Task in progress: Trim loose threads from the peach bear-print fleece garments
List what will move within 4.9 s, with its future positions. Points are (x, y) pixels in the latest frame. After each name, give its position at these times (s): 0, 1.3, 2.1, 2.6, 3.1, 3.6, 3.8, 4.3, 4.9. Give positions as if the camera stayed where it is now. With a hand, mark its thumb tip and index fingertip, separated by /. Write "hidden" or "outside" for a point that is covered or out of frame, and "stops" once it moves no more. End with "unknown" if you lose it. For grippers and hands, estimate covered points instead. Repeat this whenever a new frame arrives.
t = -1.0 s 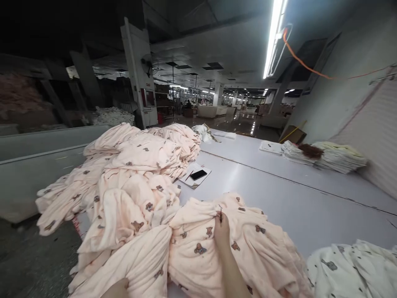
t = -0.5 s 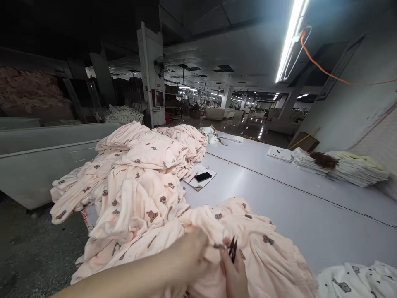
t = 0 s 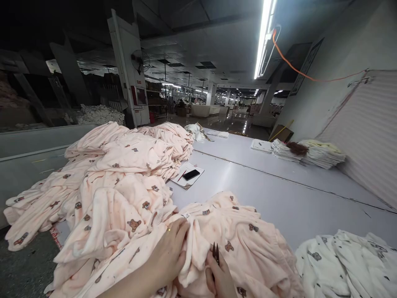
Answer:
black thread snips: (216, 253) (201, 258) (214, 265) (248, 280) (283, 296) (271, 284) (280, 279) (260, 278) (263, 261)
peach bear-print fleece garment: (183, 257) (174, 253) (178, 251) (183, 230) stops
peach bear-print fleece garment: (251, 247) (251, 247) (251, 247) outside (276, 274) (266, 264) (269, 266) (257, 251) (262, 250)
left hand: (179, 249)/(190, 228) (178, 249)/(180, 251) (185, 262)/(187, 265) outside (251, 272)/(262, 265) (246, 253)/(255, 253) (247, 254)/(252, 253) (243, 231)/(238, 230) (246, 238)/(243, 237)
right hand: (210, 250)/(206, 248) (197, 259)/(193, 250) (210, 260)/(205, 257) unknown

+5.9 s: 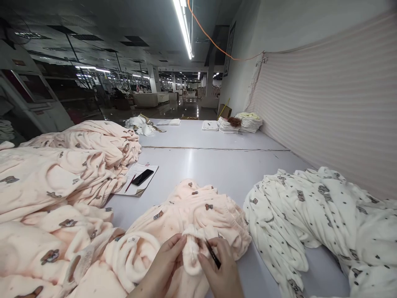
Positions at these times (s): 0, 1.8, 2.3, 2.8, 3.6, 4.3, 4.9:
black thread snips: (213, 255) (216, 262) (226, 250) (232, 234) (226, 242) (219, 252) (221, 254)
peach bear-print fleece garment: (191, 257) (199, 248) (195, 244) (209, 243) (209, 243) (208, 245) (208, 248)
left hand: (190, 235)/(194, 238) (192, 270)/(191, 268) unknown
right hand: (203, 252)/(205, 247) (214, 260)/(208, 253) (217, 249)/(214, 244) (227, 234)/(221, 236) (223, 238)/(225, 243) (218, 254)/(213, 242) (220, 256)/(214, 244)

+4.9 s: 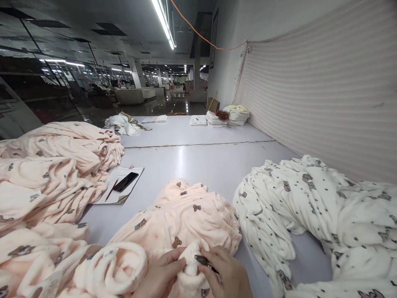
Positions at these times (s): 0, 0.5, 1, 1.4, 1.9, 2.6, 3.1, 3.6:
black thread snips: (207, 264) (214, 269) (210, 265) (224, 281) (224, 247) (228, 229) (227, 214) (220, 225)
peach bear-print fleece garment: (189, 265) (191, 270) (191, 269) (190, 266) (178, 254) (183, 228) (184, 223) (188, 228)
left hand: (189, 259)/(196, 250) (190, 264)/(197, 255) (194, 270)/(198, 258) (176, 268)/(180, 269) unknown
right hand: (206, 267)/(200, 253) (206, 267)/(202, 257) (202, 273)/(199, 252) (208, 279)/(206, 276) (218, 244)/(216, 240) (223, 224)/(221, 219) (222, 208)/(218, 211) (217, 225)/(215, 216)

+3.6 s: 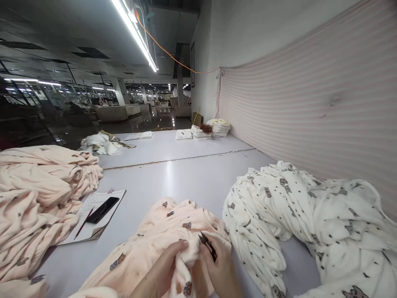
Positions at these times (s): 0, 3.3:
black thread snips: (208, 246) (213, 229)
peach bear-print fleece garment: (174, 257) (178, 235)
right hand: (204, 247)/(202, 237) (207, 228)/(206, 221)

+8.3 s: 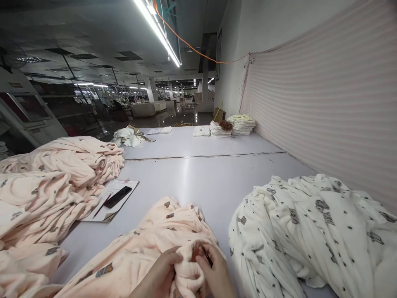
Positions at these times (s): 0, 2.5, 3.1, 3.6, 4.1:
black thread snips: (207, 257) (197, 258) (204, 215) (200, 223) (197, 230)
peach bear-print fleece garment: (174, 261) (160, 255) (172, 230) (166, 232) (166, 236)
right hand: (200, 255)/(199, 248) (193, 254)/(189, 255) (196, 215)/(194, 215) (196, 224)/(195, 221) (195, 228)/(192, 223)

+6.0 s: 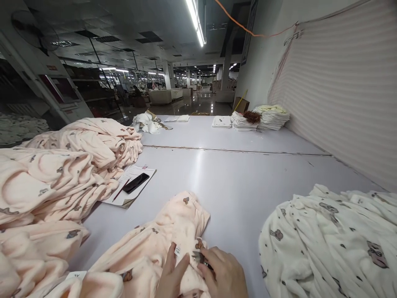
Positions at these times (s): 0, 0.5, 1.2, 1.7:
black thread snips: (204, 262) (216, 215) (202, 215) (200, 222)
peach bear-print fleece garment: (167, 252) (168, 240) (168, 225) (162, 236)
right hand: (203, 262)/(199, 251) (209, 214)/(210, 213) (196, 213)/(194, 207) (189, 222)/(191, 217)

